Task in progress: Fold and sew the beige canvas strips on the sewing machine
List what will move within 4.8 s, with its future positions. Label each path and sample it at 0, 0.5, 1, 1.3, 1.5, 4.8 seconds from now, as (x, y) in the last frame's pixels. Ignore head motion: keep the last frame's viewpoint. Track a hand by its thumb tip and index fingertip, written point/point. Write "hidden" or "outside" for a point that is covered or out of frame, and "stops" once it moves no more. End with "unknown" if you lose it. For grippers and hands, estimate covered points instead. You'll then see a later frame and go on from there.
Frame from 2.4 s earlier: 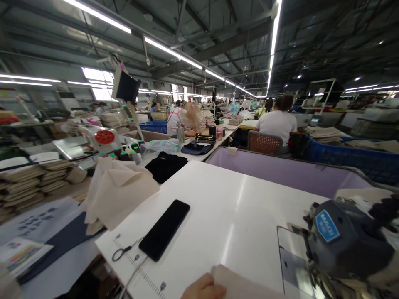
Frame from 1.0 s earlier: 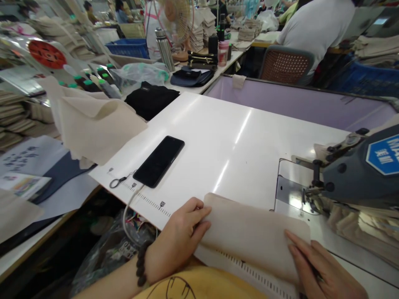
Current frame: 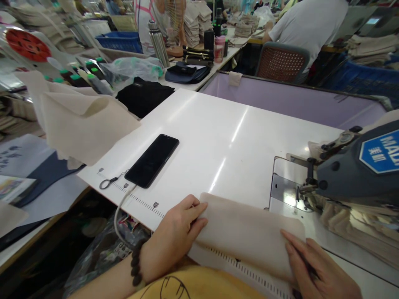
right hand: (290, 254)/(283, 235) (295, 248)/(281, 235) (300, 251)/(282, 238) (297, 249)/(280, 236) (295, 247)/(279, 236) unknown

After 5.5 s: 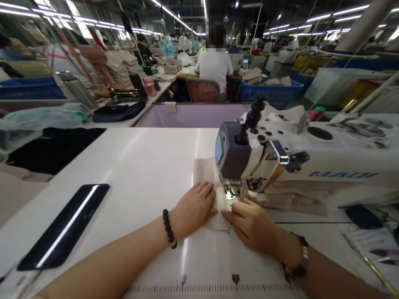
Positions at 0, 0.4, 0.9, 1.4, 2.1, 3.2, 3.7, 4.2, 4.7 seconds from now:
beige canvas piece: (211, 191) (214, 184) (215, 182) (214, 181) (213, 177) (210, 170) (188, 194) (189, 201) (192, 207)
left hand: (217, 209)/(216, 192) (220, 204)/(221, 188) (222, 202)/(222, 188) (222, 200)/(222, 188) (224, 209)/(223, 210) (223, 200)/(226, 193) (226, 216)/(220, 208) (229, 218)/(222, 208) (226, 227)/(221, 229)
right hand: (231, 219)/(222, 215) (233, 214)/(225, 209) (236, 213)/(227, 208) (238, 213)/(227, 203) (239, 213)/(227, 203) (240, 210)/(227, 197) (241, 209)/(227, 198) (241, 209)/(229, 201) (242, 223)/(235, 228)

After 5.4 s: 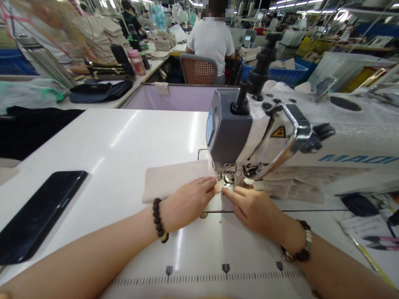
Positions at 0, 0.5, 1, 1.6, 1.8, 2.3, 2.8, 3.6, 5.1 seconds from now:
beige canvas piece: (181, 179) (179, 171) (182, 168) (198, 193) (198, 191) (207, 179) (207, 174) (207, 172) (185, 202)
left hand: (211, 198)/(221, 192) (209, 187)/(219, 180) (204, 183)/(209, 169) (174, 180)/(183, 167) (201, 204)/(202, 195) (217, 200)/(214, 186) (216, 194)/(215, 180) (216, 204)/(215, 202) (222, 218)/(217, 207)
right hand: (235, 201)/(223, 192) (235, 201)/(223, 192) (235, 199)/(222, 191) (234, 197)/(221, 191) (234, 198)/(221, 191) (233, 203)/(225, 203) (233, 200)/(219, 189) (234, 205)/(225, 205) (238, 203)/(223, 197)

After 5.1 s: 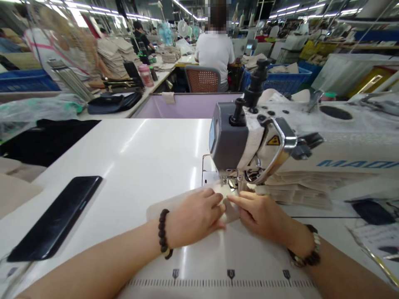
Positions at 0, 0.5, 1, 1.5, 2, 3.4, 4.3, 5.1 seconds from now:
beige canvas piece: (190, 206) (190, 202) (187, 185) (185, 175) (178, 170) (167, 167) stops
left hand: (227, 223)/(222, 211) (223, 221)/(220, 223) (216, 202)/(223, 198) (213, 188)/(222, 182) (204, 179)/(209, 177) (193, 183)/(206, 178) stops
right hand: (242, 208)/(227, 202) (244, 217)/(237, 220) (240, 206)/(226, 195) (239, 204)/(225, 191) (248, 204)/(238, 194) (303, 170)/(296, 173) outside (297, 172)/(289, 172)

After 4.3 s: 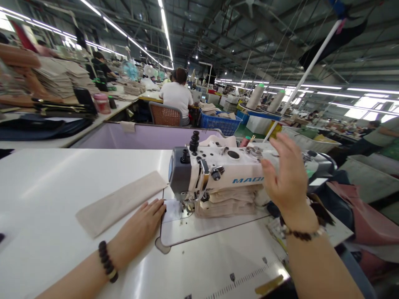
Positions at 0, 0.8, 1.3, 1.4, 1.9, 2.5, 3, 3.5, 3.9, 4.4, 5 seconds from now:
beige canvas piece: hidden (218, 198) (231, 203) (235, 208) (212, 253) (173, 270) (163, 262) (157, 260) (156, 266) (159, 263) (158, 263)
left hand: (153, 217)/(167, 209) (155, 216)/(167, 209) (155, 217)/(167, 209) (155, 217)/(168, 209) (172, 259)/(192, 232) (129, 287)/(135, 293) (112, 283)/outside (107, 275)/(119, 249) (96, 294)/(120, 269) (105, 277)/(116, 267) (105, 276)/(116, 271)
right hand: (263, 162)/(265, 146) (230, 190)/(227, 191) (245, 206)/(241, 207) (249, 217)/(244, 218) outside (218, 281)/(207, 268) (207, 265)/(208, 236) (195, 255)/(188, 240) (197, 264)/(186, 254) (195, 260)/(188, 247) (193, 256)/(187, 246)

